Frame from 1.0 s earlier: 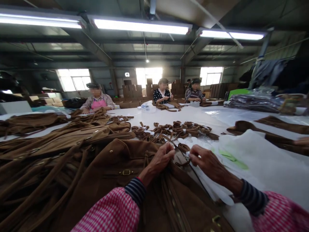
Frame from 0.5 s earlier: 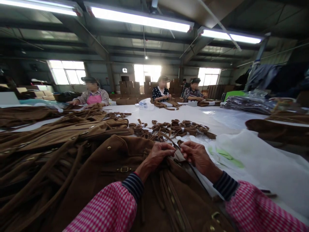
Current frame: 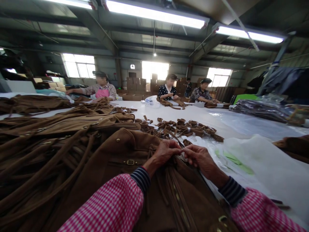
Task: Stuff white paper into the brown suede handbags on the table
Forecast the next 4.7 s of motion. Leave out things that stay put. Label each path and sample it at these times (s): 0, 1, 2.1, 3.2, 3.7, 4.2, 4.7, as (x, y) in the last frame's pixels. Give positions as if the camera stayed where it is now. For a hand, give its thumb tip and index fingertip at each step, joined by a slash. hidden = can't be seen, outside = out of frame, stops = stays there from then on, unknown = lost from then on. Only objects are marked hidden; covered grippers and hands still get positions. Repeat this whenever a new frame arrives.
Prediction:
brown suede handbag: (152, 180) (154, 181) (155, 174) (163, 195) (167, 187) (170, 188) (152, 178)
left hand: (184, 152)/(182, 153) (180, 153)/(182, 155) (181, 153)/(181, 154) (172, 157)/(181, 163) (184, 146)/(192, 153) (191, 149)/(194, 145) (197, 167)/(190, 166)
right hand: (184, 149)/(184, 154) (182, 151)/(184, 157) (182, 150)/(184, 154) (196, 149)/(192, 142) (179, 160)/(178, 160) (191, 169)/(181, 167) (186, 139)/(182, 138)

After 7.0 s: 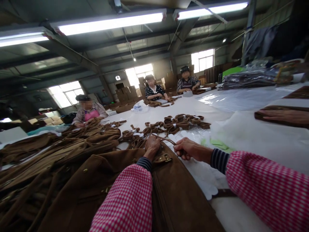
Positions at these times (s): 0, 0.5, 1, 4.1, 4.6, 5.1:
brown suede handbag: (157, 190) (152, 199) (133, 210) (125, 187) (125, 187) hidden
brown suede handbag: hidden hidden hidden (53, 171) outside outside
left hand: (161, 139)/(158, 140) (161, 139)/(157, 139) (208, 216)/(199, 201) (30, 178)/(23, 177) outside outside
right hand: (174, 149)/(177, 152) (182, 161)/(187, 166) (215, 181)/(214, 185) unknown

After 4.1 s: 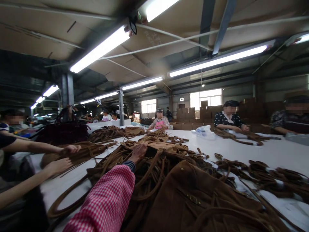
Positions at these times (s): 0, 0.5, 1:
brown suede handbag: (157, 151) (179, 168) (196, 230)
left hand: (150, 149)/(148, 147) (171, 130)/(170, 130) (166, 192)/(167, 186)

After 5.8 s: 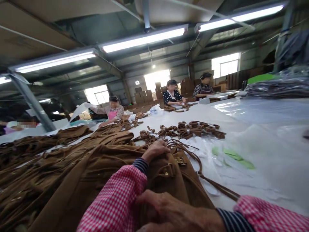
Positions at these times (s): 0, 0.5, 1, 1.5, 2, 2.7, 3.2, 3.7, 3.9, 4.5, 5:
brown suede handbag: (140, 187) (139, 180) (139, 177) (147, 192) (152, 189) (156, 200) outside (147, 212) (152, 205) (156, 184) (162, 182)
left hand: (172, 152)/(168, 152) (167, 148)/(162, 141) (165, 137)/(163, 140) (159, 135)/(159, 143) (167, 134)/(165, 135) (165, 138)/(162, 138) (177, 130)/(187, 153) (154, 166)/(152, 169) (173, 176)/(189, 181) (174, 175)/(178, 186) (171, 180)/(181, 186)
right hand: outside/(131, 217) (177, 150)/(174, 148) (166, 141)/(166, 140) (175, 149)/(174, 152) (172, 141)/(170, 144) outside (201, 170)/(188, 168) (192, 198)/(191, 199) (191, 203)/(184, 189) (232, 167)/(227, 169) (222, 168)/(215, 169)

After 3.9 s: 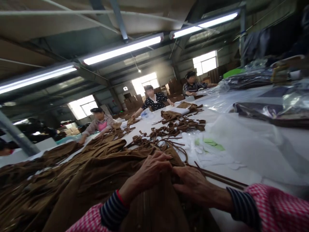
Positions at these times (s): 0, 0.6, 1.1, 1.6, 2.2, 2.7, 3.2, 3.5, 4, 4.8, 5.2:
brown suede handbag: (140, 193) (144, 178) (149, 176) (148, 176) (148, 176) (148, 176) (141, 181) (140, 187) (142, 189) (136, 201) (141, 192)
small green label: hidden hidden hidden hidden hidden hidden hidden (207, 141) (185, 140) (162, 159) (208, 152)
left hand: (161, 170)/(173, 171) (162, 169)/(166, 177) (160, 174)/(168, 177) (189, 157)/(191, 151) (196, 150)/(197, 152) (174, 129)/(178, 134) (161, 160)/(169, 161) (161, 171)/(171, 171) (149, 175)/(158, 175) (142, 178)/(145, 179) (136, 190)/(151, 183)
right hand: (176, 188)/(171, 179) (208, 153)/(204, 155) (201, 156)/(197, 158) (196, 155)/(197, 157) (210, 133)/(213, 137) (195, 137)/(194, 141) unknown

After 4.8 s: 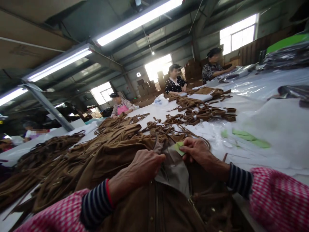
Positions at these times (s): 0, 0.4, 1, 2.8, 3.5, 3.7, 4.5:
brown suede handbag: (152, 187) (157, 178) (151, 200) (146, 205) (145, 203) (144, 202) (156, 199)
small green label: (180, 148) (242, 147) (166, 157) hidden hidden (167, 181) (169, 169)
left hand: (157, 164)/(160, 165) (152, 175)/(166, 170) (154, 179)/(160, 179) (152, 179)/(151, 184) (155, 179)/(158, 178) (158, 184)/(162, 183) (158, 177)/(166, 177)
right hand: (178, 148)/(183, 149) (238, 147)/(251, 145) (170, 156)/(174, 163) unknown

